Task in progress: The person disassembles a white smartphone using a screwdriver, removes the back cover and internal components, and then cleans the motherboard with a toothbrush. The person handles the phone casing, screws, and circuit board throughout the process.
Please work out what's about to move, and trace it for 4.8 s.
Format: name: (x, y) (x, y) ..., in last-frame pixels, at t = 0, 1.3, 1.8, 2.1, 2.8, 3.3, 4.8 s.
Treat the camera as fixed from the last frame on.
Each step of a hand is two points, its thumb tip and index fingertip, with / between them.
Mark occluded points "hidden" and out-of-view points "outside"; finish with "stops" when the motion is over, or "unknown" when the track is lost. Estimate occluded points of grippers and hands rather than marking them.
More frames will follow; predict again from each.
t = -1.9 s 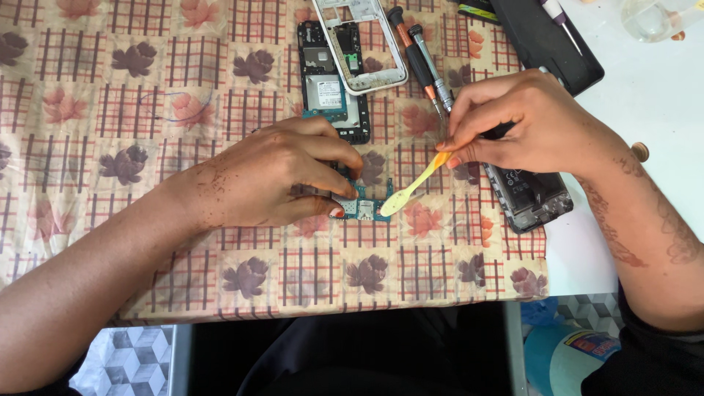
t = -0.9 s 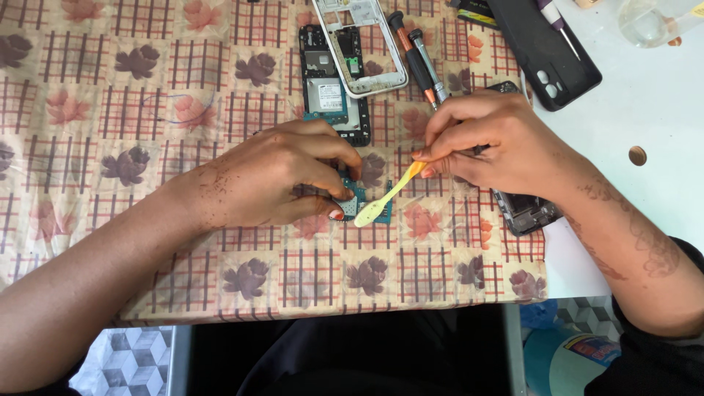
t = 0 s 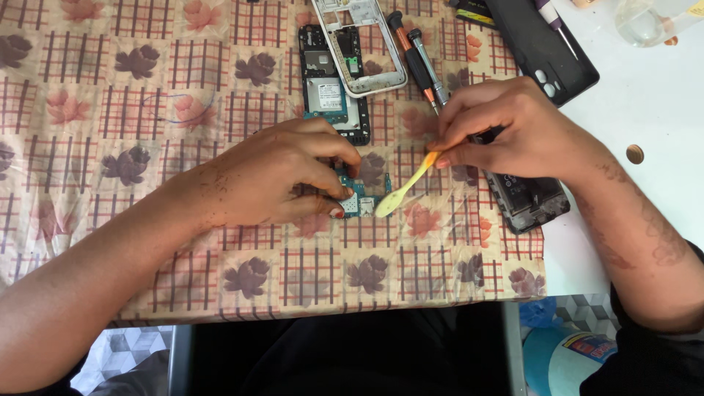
yellow and orange toothbrush: (428, 161) (409, 170) (428, 127) (433, 122) (418, 151) (400, 164) (407, 146)
left hand: (334, 213)/(343, 200) (333, 213)/(345, 201) (330, 225)/(345, 163) (329, 228)/(349, 160) (335, 208)/(358, 166) (326, 206)/(351, 162) (334, 209)/(348, 158)
right hand: (440, 161)/(436, 149) (424, 170)/(421, 161) (436, 137)/(437, 121) (443, 131)/(443, 112) (426, 155)/(428, 138) (409, 168)/(418, 153) (415, 154)/(422, 141)

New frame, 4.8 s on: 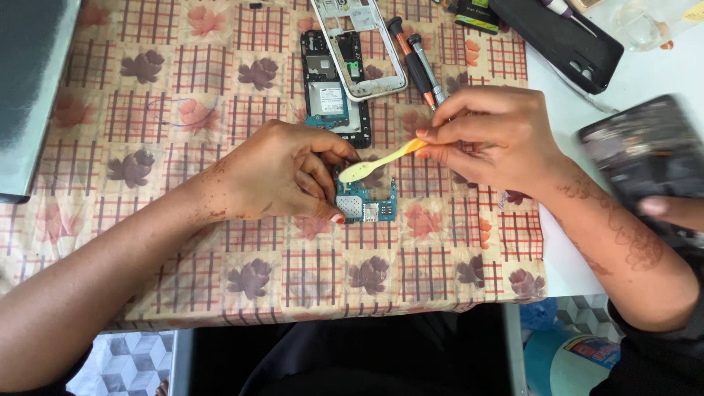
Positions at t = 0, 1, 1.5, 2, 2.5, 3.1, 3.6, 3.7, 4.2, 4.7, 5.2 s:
yellow and orange toothbrush: (409, 147) (405, 165) (417, 162) (417, 177) (413, 179) (451, 152) (444, 161) (443, 154) (422, 157) (424, 156) (426, 153)
blue motherboard with metal shields: (363, 202) (364, 202) (367, 200) (367, 196) (365, 193) (368, 198) (355, 197) (355, 196) (352, 190) stops
left hand: (336, 209)/(350, 159) (331, 206)/(353, 157) (339, 177)/(352, 160) (341, 178)/(349, 162) (339, 174)/(348, 161) (333, 256)/(352, 213) (334, 240)/(348, 172) (336, 239)/(345, 168) (335, 234)/(338, 167) stops
right hand: (417, 155)/(424, 142) (417, 157)/(423, 150) (429, 166)/(436, 153) (430, 181)/(436, 168) (423, 184)/(428, 172) (468, 158)/(466, 144) (459, 171)/(454, 159) (460, 162)/(457, 149) (439, 162)/(438, 150) (441, 162)/(442, 149) (440, 160)/(442, 145)

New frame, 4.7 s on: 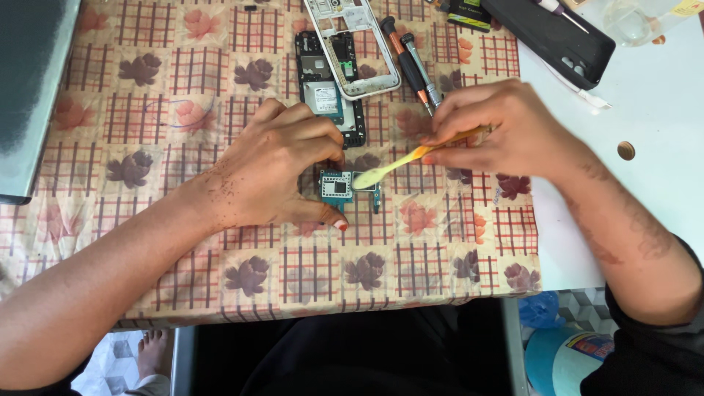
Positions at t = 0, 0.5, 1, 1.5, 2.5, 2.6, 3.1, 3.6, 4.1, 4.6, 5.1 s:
yellow and orange toothbrush: (418, 153) (420, 150) (407, 147) (388, 171) (412, 144) (412, 146) (388, 155) (380, 172) (390, 167) (401, 173) (378, 208)
left hand: (332, 235)/(331, 165) (331, 234)/(330, 166) (331, 235)/(334, 163) (332, 234)/(330, 165) (330, 233)/(328, 160) (332, 233)/(329, 159) (333, 233)/(329, 161) (325, 227)/(335, 153) (328, 185)/(329, 171) (328, 187)/(326, 172) (310, 138)/(311, 119)
right hand: (435, 158)/(435, 145) (434, 156)/(436, 141) (420, 156)/(423, 144) (403, 178)/(406, 164) (423, 150)/(426, 135) (428, 152)/(430, 135) (397, 161)/(407, 153) (395, 174)/(407, 171) (405, 171)/(410, 169) (419, 178)/(420, 168) (382, 221)/(363, 180)

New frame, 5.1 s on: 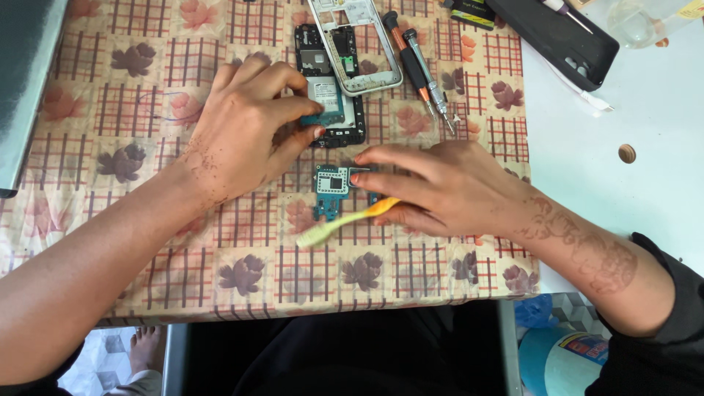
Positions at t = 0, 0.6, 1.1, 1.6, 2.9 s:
yellow and orange toothbrush: (378, 208) (484, 109) (422, 130) (437, 134) (391, 185)
blue motherboard with metal shields: (345, 185) (433, 141) (446, 144) (442, 120) (442, 120)
L-shaped blue circuit board: (332, 117) (346, 137) (360, 202) (359, 202) (362, 213)
left hand: (312, 136)/(313, 116) (320, 142)/(320, 138) (330, 214)/(332, 185) (324, 215)/(330, 189) (324, 195)/(346, 171)
right hand: (382, 221)/(364, 179) (475, 85)/(488, 64) (427, 175)/(421, 121) (447, 139)/(436, 119) (404, 189)/(396, 176)

